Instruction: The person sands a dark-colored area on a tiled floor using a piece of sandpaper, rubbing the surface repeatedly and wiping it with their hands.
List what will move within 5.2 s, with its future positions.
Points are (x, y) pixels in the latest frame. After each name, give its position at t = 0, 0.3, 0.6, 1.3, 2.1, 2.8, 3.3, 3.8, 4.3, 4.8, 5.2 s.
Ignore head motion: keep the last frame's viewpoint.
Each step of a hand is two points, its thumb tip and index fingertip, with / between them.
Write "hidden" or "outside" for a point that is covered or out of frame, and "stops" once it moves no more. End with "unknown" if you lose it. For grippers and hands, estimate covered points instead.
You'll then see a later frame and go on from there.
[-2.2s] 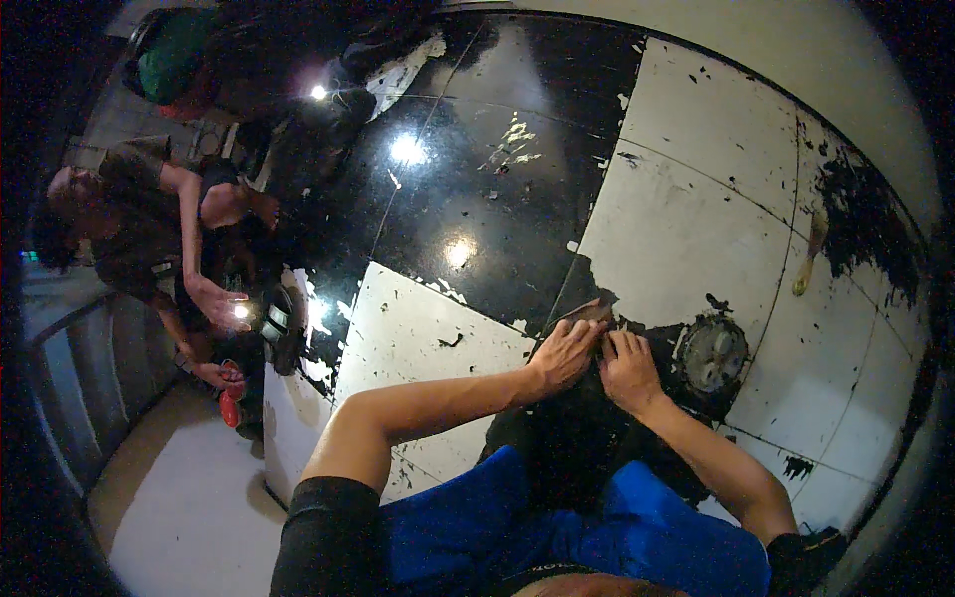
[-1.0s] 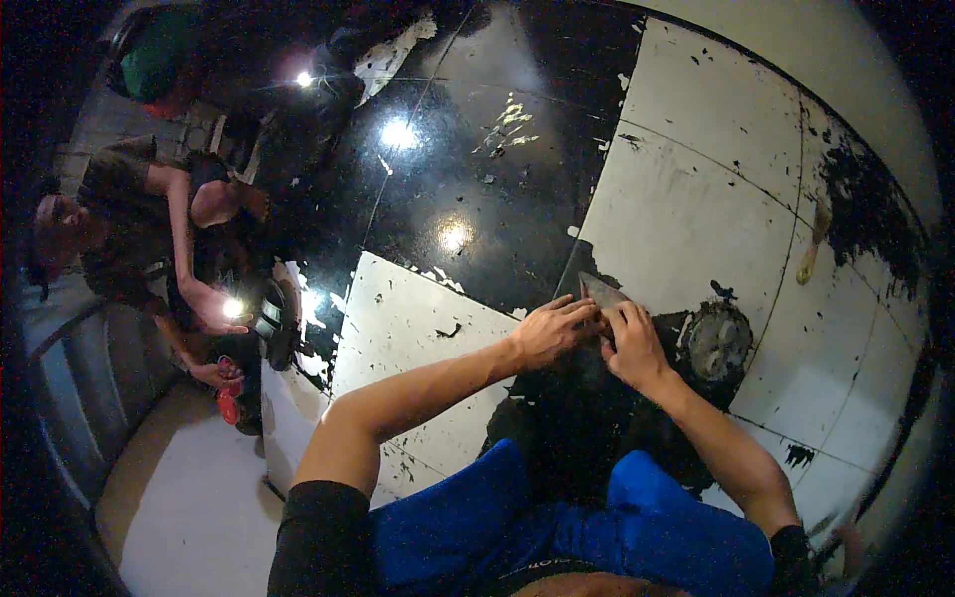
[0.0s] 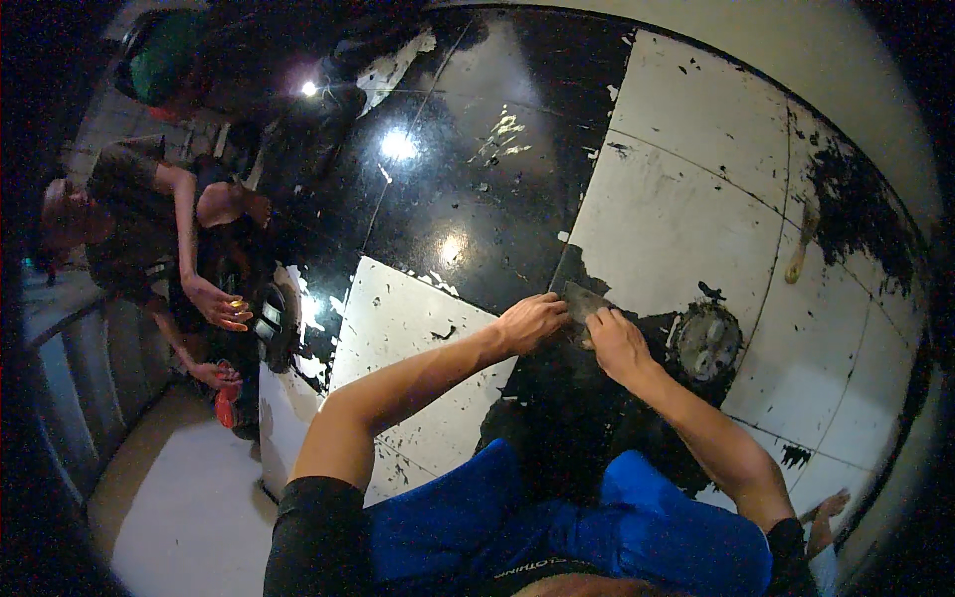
piece of sandpaper: (583, 307) (582, 311) (579, 303) (571, 311) (600, 315) (569, 285) (594, 297) (590, 309) (595, 300) (600, 290) (609, 286)
left hand: (553, 329)/(569, 313) (562, 332)/(564, 319) (562, 335)/(570, 315) (563, 344)/(572, 289) (548, 333)/(569, 289) (561, 319)/(573, 259) (547, 332)/(552, 255) (513, 381)/(484, 311) (523, 358)/(503, 288) unknown
right hand: (588, 339)/(593, 322) (592, 333)/(592, 318) (575, 350)/(585, 304) (561, 343)/(585, 282) (532, 311)/(554, 264) (553, 274)/(577, 232) (550, 311)/(572, 254) (542, 340)/(563, 272) (550, 326)/(561, 270) (549, 286)/(582, 237) (546, 315)/(567, 267)

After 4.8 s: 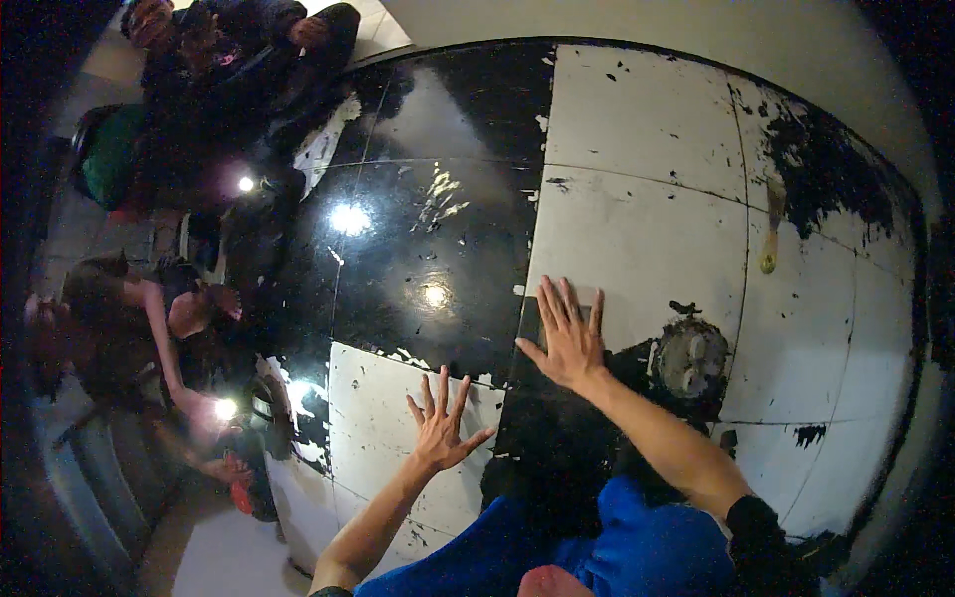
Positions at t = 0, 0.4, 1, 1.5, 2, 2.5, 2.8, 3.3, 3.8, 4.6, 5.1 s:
piece of sandpaper: (571, 331) (580, 326) (591, 318) (601, 311) hidden hidden hidden hidden (609, 202) (544, 366) (548, 363)
right hand: (519, 338)/(542, 282) (522, 368)/(533, 315) (532, 397)/(530, 339) (544, 333)/(563, 274) (519, 345)/(539, 292) (531, 406)/(530, 350) (517, 398)/(510, 350) (501, 394)/(487, 349) (552, 214)/(573, 173) (561, 335)/(534, 325) (578, 323)/(541, 320)

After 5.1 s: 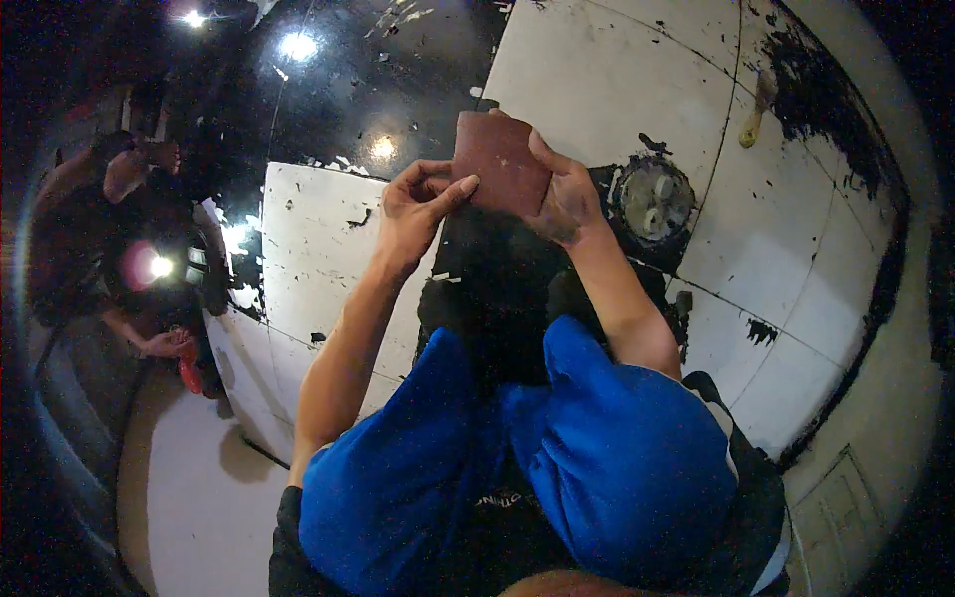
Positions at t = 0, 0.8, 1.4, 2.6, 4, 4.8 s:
piece of sandpaper: (500, 163) (565, 137) (542, 140) (527, 162) hidden (505, 160)
left hand: (472, 178)/(457, 163) (528, 239)/(512, 174) (503, 212)/(490, 162) (504, 204)/(486, 155) (498, 203)/(475, 151) (542, 158)/(534, 129)
right hand: (539, 120)/(496, 118) (608, 113)/(582, 93) (508, 158)/(518, 115) (494, 151)/(491, 134) (483, 178)/(498, 126) (551, 138)/(558, 110)

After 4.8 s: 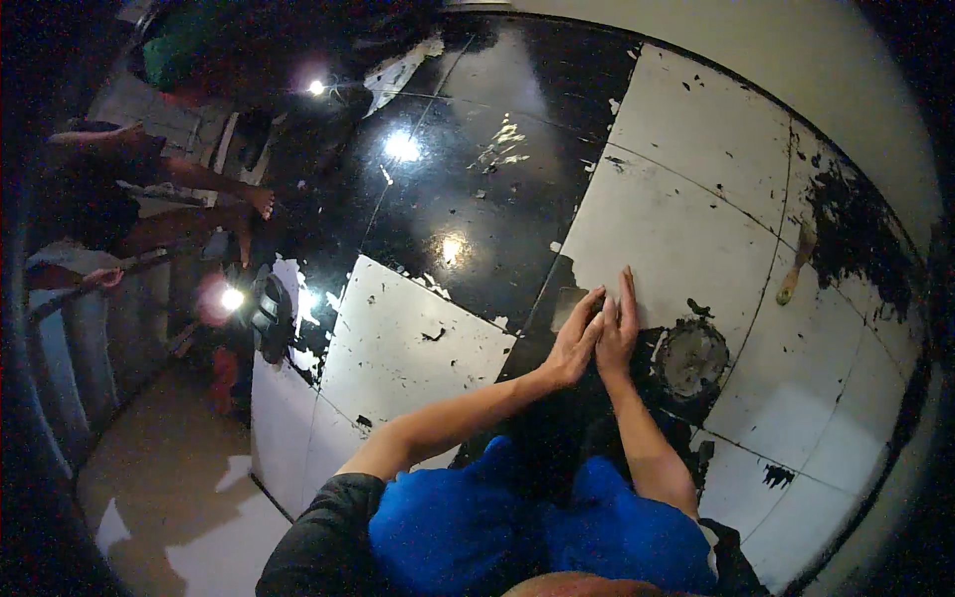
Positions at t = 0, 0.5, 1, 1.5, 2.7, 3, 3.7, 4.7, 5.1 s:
piece of sandpaper: (570, 310) (569, 299) (578, 306) hidden hidden (596, 313) (583, 301) (590, 334) (595, 336)
left hand: (602, 314)/(598, 284) (577, 333)/(576, 302) (574, 346)/(599, 316) (580, 371)/(600, 345) (563, 303)/(586, 263) (567, 310)/(593, 283) (553, 313)/(575, 280) (572, 339)/(588, 308) (569, 337)/(585, 311)
right hand: (612, 295)/(622, 268) (588, 336)/(585, 313) (577, 313)/(586, 285) (579, 311)/(590, 280) (561, 290)/(596, 245) (606, 349)/(607, 304) (596, 319)/(600, 292) (566, 382)/(589, 327) (596, 363)/(599, 337)

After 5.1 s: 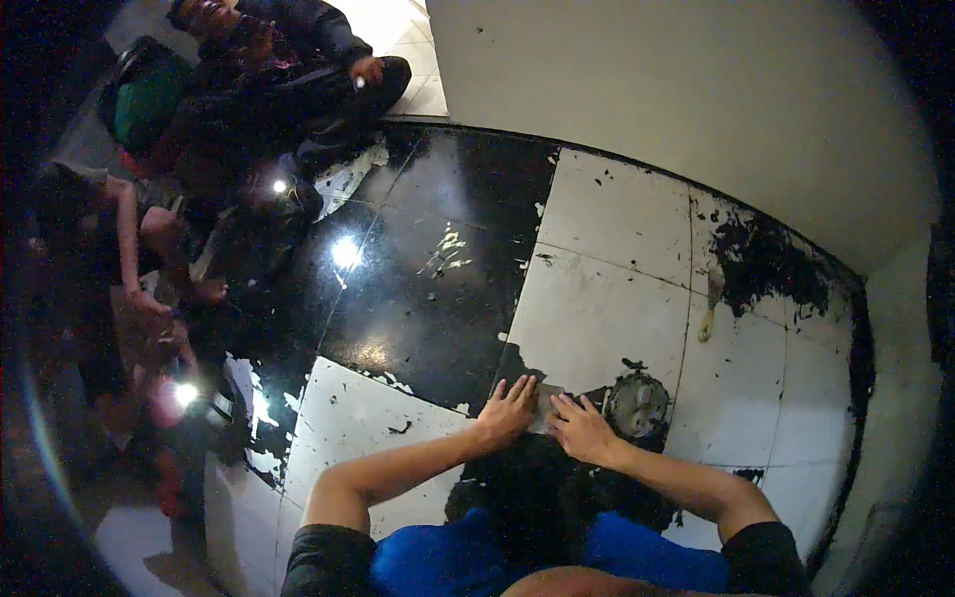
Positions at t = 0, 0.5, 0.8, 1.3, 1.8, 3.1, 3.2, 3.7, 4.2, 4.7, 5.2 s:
piece of sandpaper: (546, 409) (541, 407) (536, 381) (538, 395) (536, 402) (544, 403) (543, 388) (536, 402) stops
left hand: (521, 416)/(532, 391) (516, 425)/(524, 401) (510, 394)/(522, 361) (509, 411)/(526, 376) (511, 412)/(530, 382) unknown
right hand: (551, 432)/(549, 410) (559, 421)/(552, 397) (549, 400)/(544, 366) (545, 422)/(547, 384) (537, 425)/(544, 390) (548, 426)/(551, 388) (548, 413)/(552, 373) (542, 427)/(546, 391) (548, 423)/(549, 385) stops

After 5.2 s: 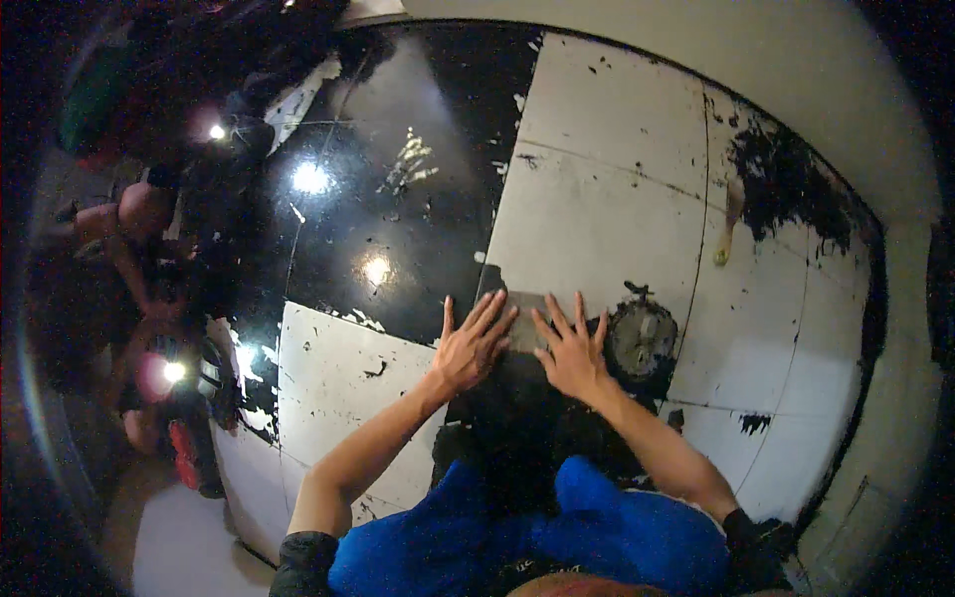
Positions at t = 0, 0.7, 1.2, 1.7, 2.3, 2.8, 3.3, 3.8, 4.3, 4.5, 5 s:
piece of sandpaper: (524, 321) (521, 318) (522, 329) (522, 322) (518, 307) (533, 311) (536, 312) (535, 302) (533, 307) (531, 299) (538, 306)

